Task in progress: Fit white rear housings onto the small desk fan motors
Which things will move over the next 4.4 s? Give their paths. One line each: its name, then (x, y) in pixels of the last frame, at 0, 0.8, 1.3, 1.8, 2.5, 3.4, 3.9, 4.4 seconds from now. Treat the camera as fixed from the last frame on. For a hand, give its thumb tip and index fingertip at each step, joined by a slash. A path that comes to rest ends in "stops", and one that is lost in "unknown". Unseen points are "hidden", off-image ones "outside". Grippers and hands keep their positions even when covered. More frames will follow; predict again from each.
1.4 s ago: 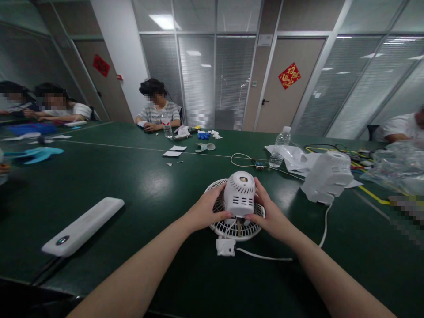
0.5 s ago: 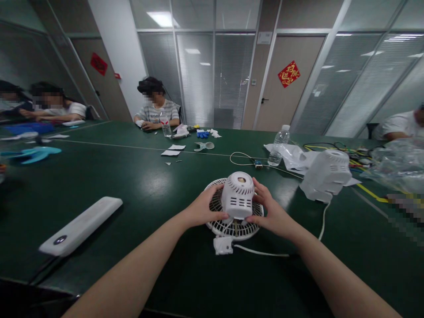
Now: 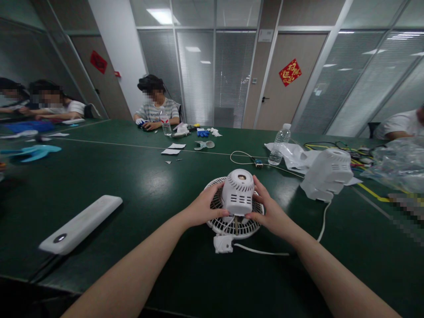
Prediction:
left hand: (228, 213)/(225, 183) (228, 215)/(227, 183) (228, 216)/(224, 179) (230, 215)/(226, 179) (228, 216)/(225, 180) (228, 211)/(226, 180) (228, 215)/(226, 181) (222, 198)/(219, 175)

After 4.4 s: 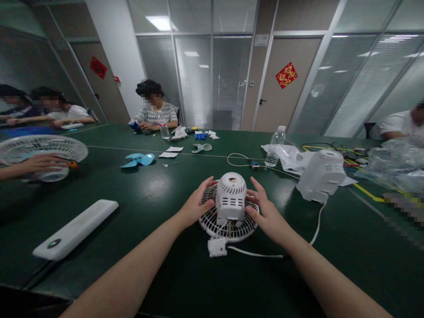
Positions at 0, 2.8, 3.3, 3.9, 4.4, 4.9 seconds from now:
white vented rear motor housing: (231, 196) (385, 232) (359, 185) (337, 147) (330, 152) (275, 147)
stack of white rear housings: (321, 176) (321, 176) (321, 176) (321, 176) (316, 175) (263, 172)
left hand: (216, 200)/(213, 178) (197, 186)/(196, 176) stops
right hand: (245, 206)/(252, 178) (381, 228)/outside unknown

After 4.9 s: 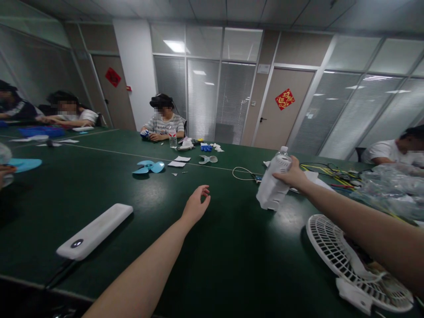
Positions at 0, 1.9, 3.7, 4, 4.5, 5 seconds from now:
white vented rear motor housing: (280, 166) (238, 159) (238, 159) (238, 159) (241, 154) (241, 155)
desk fan motor with white grille: (354, 264) hidden (230, 222) stops
stack of white rear housings: (272, 188) (234, 175) stops
left hand: (209, 196)/(209, 186) (218, 205)/(219, 193) (215, 200)/(216, 193) stops

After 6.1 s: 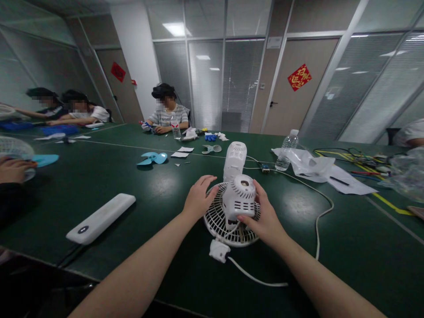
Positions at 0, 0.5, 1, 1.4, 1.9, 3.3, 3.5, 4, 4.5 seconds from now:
left hand: (217, 187)/(218, 178) (236, 227)/(229, 178) (229, 222)/(229, 179) (230, 221)/(231, 181) (227, 216)/(231, 183) (229, 218)/(230, 182) (230, 217)/(230, 181) (229, 216)/(226, 177) (230, 220)/(229, 179)
right hand: (240, 215)/(254, 182) (248, 223)/(254, 182) (245, 221)/(253, 182) (246, 224)/(253, 183) (246, 218)/(253, 183) stops

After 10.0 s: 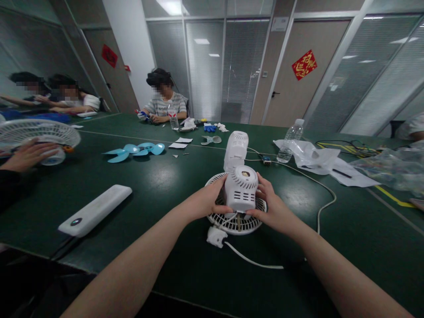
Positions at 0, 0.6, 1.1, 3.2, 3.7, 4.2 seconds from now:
white vented rear motor housing: (241, 188) (241, 190) (241, 190) hidden hidden (377, 170)
left hand: (232, 212)/(233, 174) (230, 215)/(231, 175) (229, 215)/(231, 177) (206, 181)/(209, 178) stops

